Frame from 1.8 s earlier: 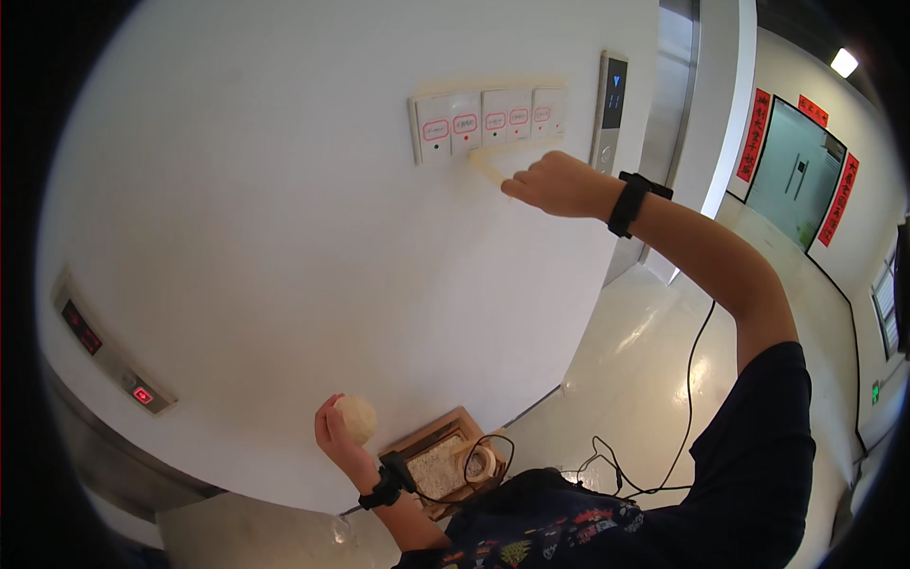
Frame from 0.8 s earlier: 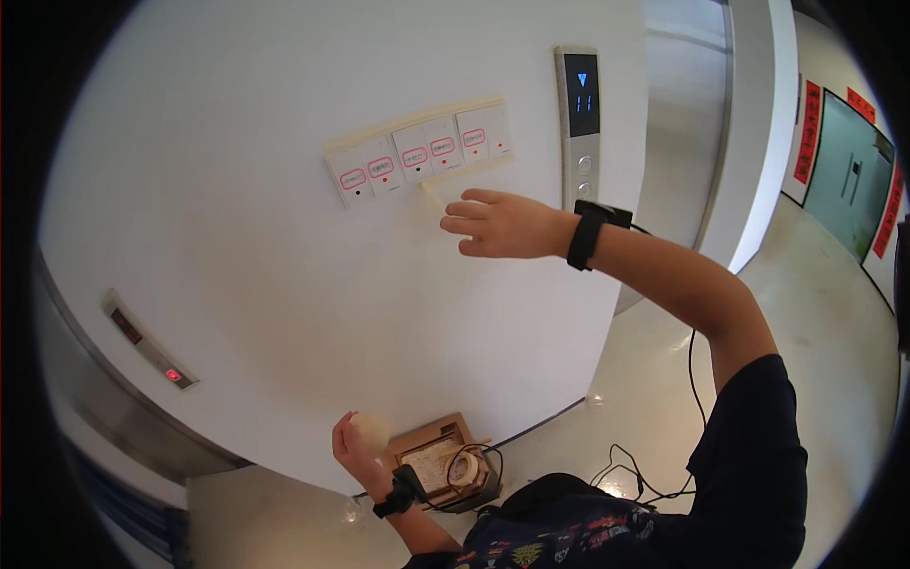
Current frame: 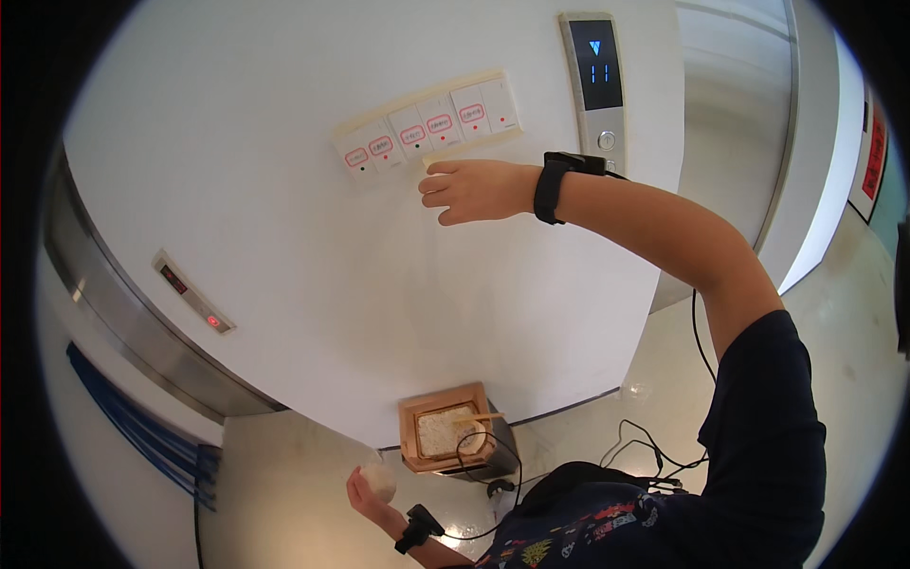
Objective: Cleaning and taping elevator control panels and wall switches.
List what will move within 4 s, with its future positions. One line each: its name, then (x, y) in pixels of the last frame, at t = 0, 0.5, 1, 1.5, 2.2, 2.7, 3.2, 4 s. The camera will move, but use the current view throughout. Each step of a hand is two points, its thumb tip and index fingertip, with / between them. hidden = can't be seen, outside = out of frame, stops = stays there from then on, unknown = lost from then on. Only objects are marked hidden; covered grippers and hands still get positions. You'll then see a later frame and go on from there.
ball of wadded masking tape: (377, 481) (386, 505) (401, 473) (406, 453) (486, 361) (567, 343) (555, 355) (540, 359)
shorter masking tape strip: (458, 151) (456, 152) (479, 154) (542, 171) (647, 330) (609, 393) (576, 395) (559, 394)
left hand: (354, 472)/(359, 464) (362, 497)/(367, 489) (380, 459)/(384, 454) (387, 434)/(392, 431) (463, 339)/(479, 334) (544, 316)/(567, 309) (539, 336)/(549, 315) (518, 342)/(531, 313)
right hand: (461, 204)/(463, 206) (469, 203)/(469, 202) (548, 187)/(549, 186) (615, 239)/(619, 238) (657, 319)/(658, 315) (604, 352)/(601, 350) (585, 327)/(580, 330) (555, 335)/(550, 330)

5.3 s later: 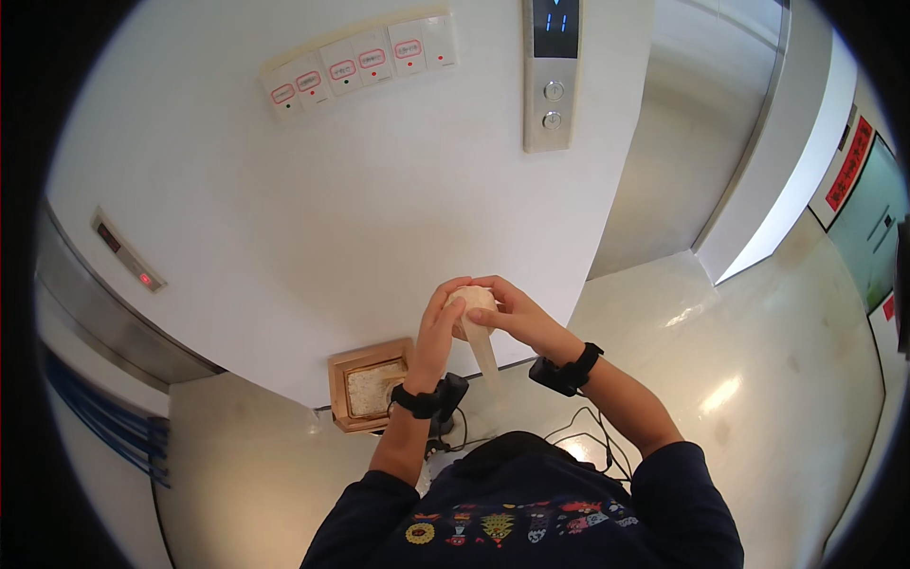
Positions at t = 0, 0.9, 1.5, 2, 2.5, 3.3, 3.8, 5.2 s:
ball of wadded masking tape: (472, 310) (472, 317) (472, 321) (459, 329) (466, 333) (477, 333) (472, 328) (336, 354)
shorter masking tape strip: (482, 346) (503, 373) (507, 366) (504, 361) (508, 349) (502, 332) (494, 325) hidden
left hand: (460, 299)/(470, 278) (443, 299)/(451, 278) (474, 315)/(462, 284) (441, 308)/(462, 296) (446, 311)/(467, 295) (454, 318)/(466, 300) (462, 318)/(461, 295) (313, 340)/(333, 329)
right hand: (473, 302)/(466, 288) (486, 312)/(476, 306) (482, 310)/(481, 314) (485, 328)/(481, 325) (487, 330)/(482, 316) (482, 342)/(478, 307) (474, 354)/(475, 296) (467, 127)/(461, 126)

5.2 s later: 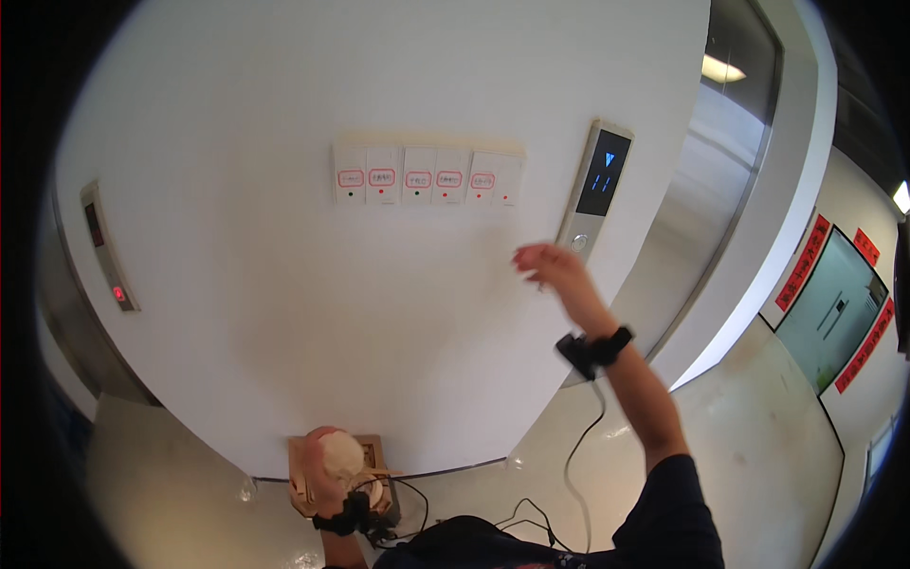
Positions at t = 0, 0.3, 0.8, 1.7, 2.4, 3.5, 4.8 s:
ball of wadded masking tape: (340, 455) (280, 470) (263, 468) (244, 449) (243, 453) (269, 456) (291, 502)
long masking tape strip: (432, 139) (432, 139) (432, 139) (432, 139) (432, 138) (363, 173) hidden
left hand: (318, 438)/(337, 429) (259, 452)/(274, 450) (252, 448)/(260, 451) (237, 427)/(244, 430) (239, 437)/(242, 436) (266, 437)/(267, 436) (277, 484)/(276, 480)
right hand: (516, 273)/(506, 268) (561, 152)/(557, 161) (537, 148)/(548, 156) (542, 129)/(547, 144) (532, 144)/(542, 149) (324, 259)/(323, 260) (417, 428)/(426, 415)

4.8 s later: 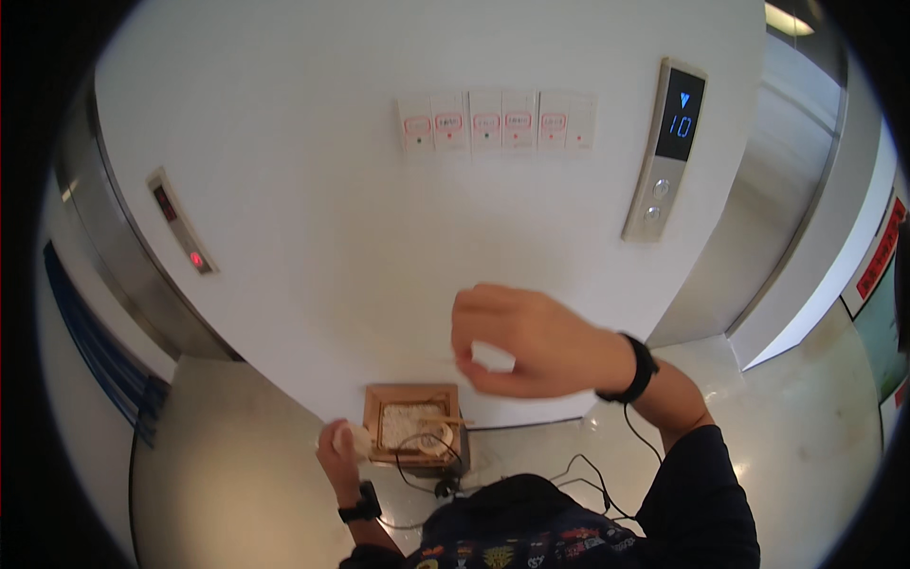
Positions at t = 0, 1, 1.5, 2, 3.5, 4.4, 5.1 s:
ball of wadded masking tape: (354, 442) (508, 418) (522, 418) (533, 411) (545, 399) (553, 413) (549, 410)
long masking tape strip: hidden (515, 457) (533, 486) (525, 457) (546, 454) (562, 457) (577, 442)
left hand: (342, 425)/(344, 421) (499, 397)/(512, 381) (521, 416)/(520, 383) (528, 420)/(527, 379) (545, 397)/(544, 365) (550, 396)/(552, 374) (528, 394)/(538, 370)
right hand: (473, 365)/(484, 353) (547, 428)/(560, 409) (539, 414)/(555, 400) (543, 406)/(514, 371) (555, 388)/(539, 385) (560, 404)/(544, 394) (570, 408)/(551, 391)

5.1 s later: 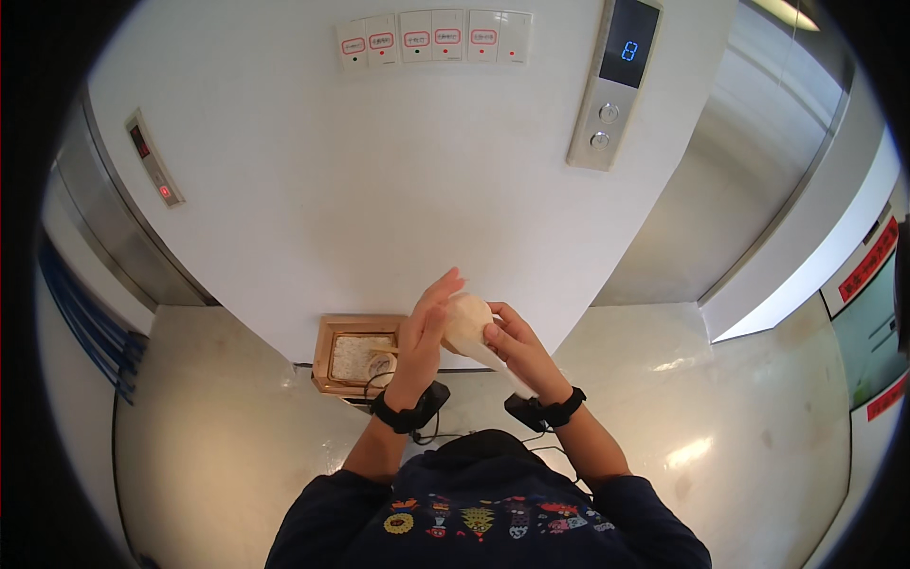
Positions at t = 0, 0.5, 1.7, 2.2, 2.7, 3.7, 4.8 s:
ball of wadded masking tape: (466, 324) (459, 333) (454, 350) (458, 362) (466, 364) (460, 364) (313, 370)
long masking tape strip: (500, 367) (511, 332) (465, 326) (463, 334) hidden hidden hidden
left hand: (439, 300)/(456, 280) (453, 327)/(457, 294) (454, 345)/(443, 325) (463, 345)/(460, 328) (466, 329)/(471, 334) (455, 335)/(461, 337) (296, 361)/(301, 352)
right hand: (486, 322)/(473, 306) (484, 321)/(468, 321) (454, 379)/(470, 325) (459, 391)/(474, 330) (467, 390)/(475, 331) (460, 373)/(468, 325) outside

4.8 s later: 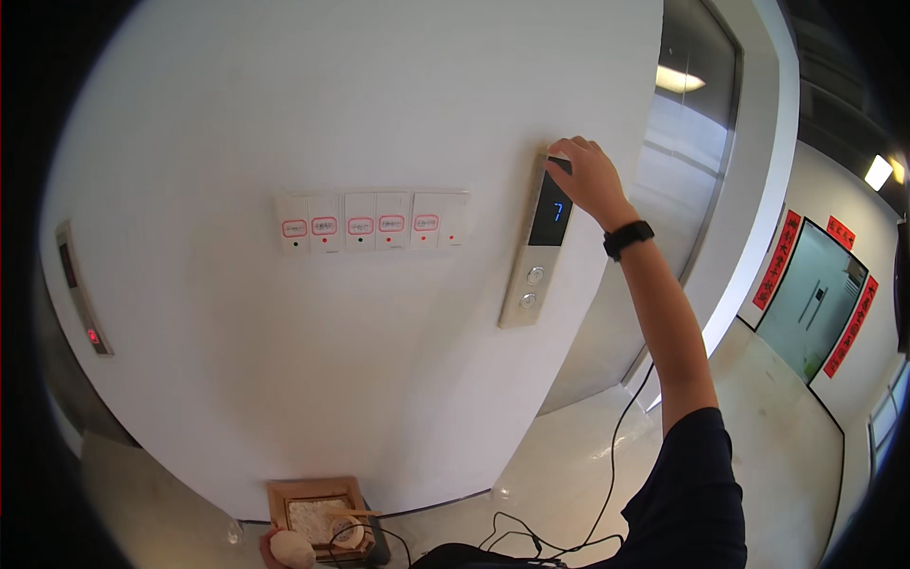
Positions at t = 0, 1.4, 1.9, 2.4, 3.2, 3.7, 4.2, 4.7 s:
ball of wadded masking tape: (291, 549) (263, 514) (259, 511) (262, 515) hidden hidden (263, 564) outside
small masking tape piece: (556, 148) hidden hidden (550, 148) (565, 151) (583, 158) (589, 163) (590, 167)
left hand: (272, 543)/(272, 532) (265, 516)/(255, 500) (261, 512)/(254, 497) (255, 508)/(253, 496) unknown
right hand: (553, 158)/(557, 147) (549, 158)/(544, 157) (547, 148)/(558, 148) (546, 146)/(554, 147) (575, 136)/(574, 144) (600, 157)/(594, 160) (606, 176)/(600, 174) (603, 187)/(597, 182)

